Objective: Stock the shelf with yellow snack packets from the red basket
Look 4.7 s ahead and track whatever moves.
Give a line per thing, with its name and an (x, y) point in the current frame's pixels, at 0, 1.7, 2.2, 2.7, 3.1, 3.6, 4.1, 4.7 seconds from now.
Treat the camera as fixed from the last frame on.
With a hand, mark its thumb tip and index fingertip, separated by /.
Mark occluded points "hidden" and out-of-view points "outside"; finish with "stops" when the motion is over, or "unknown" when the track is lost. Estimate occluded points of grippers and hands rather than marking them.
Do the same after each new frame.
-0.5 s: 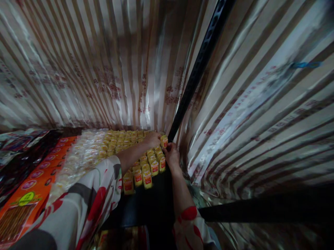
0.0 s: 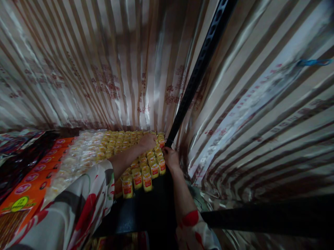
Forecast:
yellow snack packet: hidden hidden hidden hidden hidden outside (156, 165) (168, 141)
left hand: (153, 142)/(157, 141) (158, 191)/(168, 190) unknown
right hand: (163, 150)/(162, 150) (168, 170)/(173, 158) outside/(96, 248) outside/(95, 248) outside outside/(109, 243) (162, 197)/(160, 179) (172, 152)/(170, 145)

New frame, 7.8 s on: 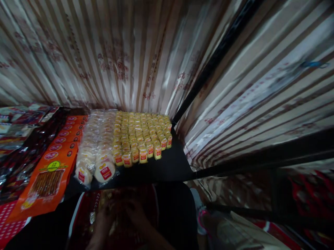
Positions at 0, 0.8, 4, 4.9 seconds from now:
left hand: (114, 204)/(116, 201) (181, 135)/(186, 129) unknown
right hand: (126, 206)/(122, 202) (181, 154)/(180, 145) (121, 207)/(118, 205) (148, 200)/(148, 193)

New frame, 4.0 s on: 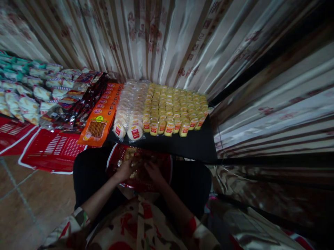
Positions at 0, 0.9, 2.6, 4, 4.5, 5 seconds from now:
yellow snack packet: hidden (164, 160) (216, 110) hidden hidden hidden
right hand: (144, 164)/(141, 162) (173, 162)/(172, 158) (221, 123)/(215, 118) (137, 172)/(132, 170) (144, 168)/(141, 169) (143, 163)/(142, 163)

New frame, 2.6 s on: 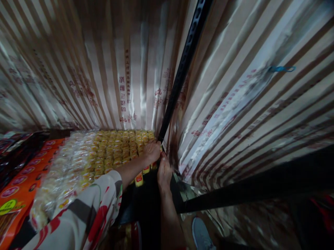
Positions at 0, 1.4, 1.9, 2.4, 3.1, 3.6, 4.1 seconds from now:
yellow snack packet: hidden hidden hidden hidden outside (98, 246) (131, 204)
left hand: (159, 150)/(160, 147) outside unknown
right hand: (164, 159)/(162, 152) outside outside outside outside/(92, 243) outside/(109, 236) (146, 209)/(150, 192)

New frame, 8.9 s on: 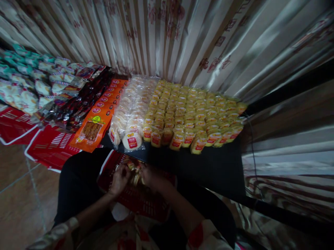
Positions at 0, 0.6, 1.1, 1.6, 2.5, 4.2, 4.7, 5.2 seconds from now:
yellow snack packet: hidden (129, 186) (144, 168) (189, 146) (256, 114) (245, 117) stops
left hand: (128, 170)/(129, 171) (121, 201)/(121, 205) (140, 185)/(130, 164) unknown
right hand: (140, 172)/(138, 166) (130, 181)/(125, 173) (151, 172)/(151, 163) (264, 156)/(258, 141) (240, 139)/(241, 133) unknown

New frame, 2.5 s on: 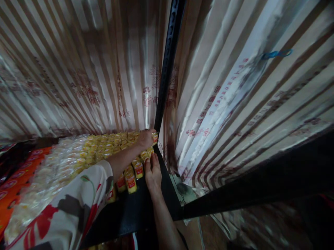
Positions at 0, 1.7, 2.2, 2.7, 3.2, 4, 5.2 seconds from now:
yellow snack packet: hidden hidden hidden outside outside (123, 163) hidden
left hand: (152, 138)/(156, 132) outside unknown

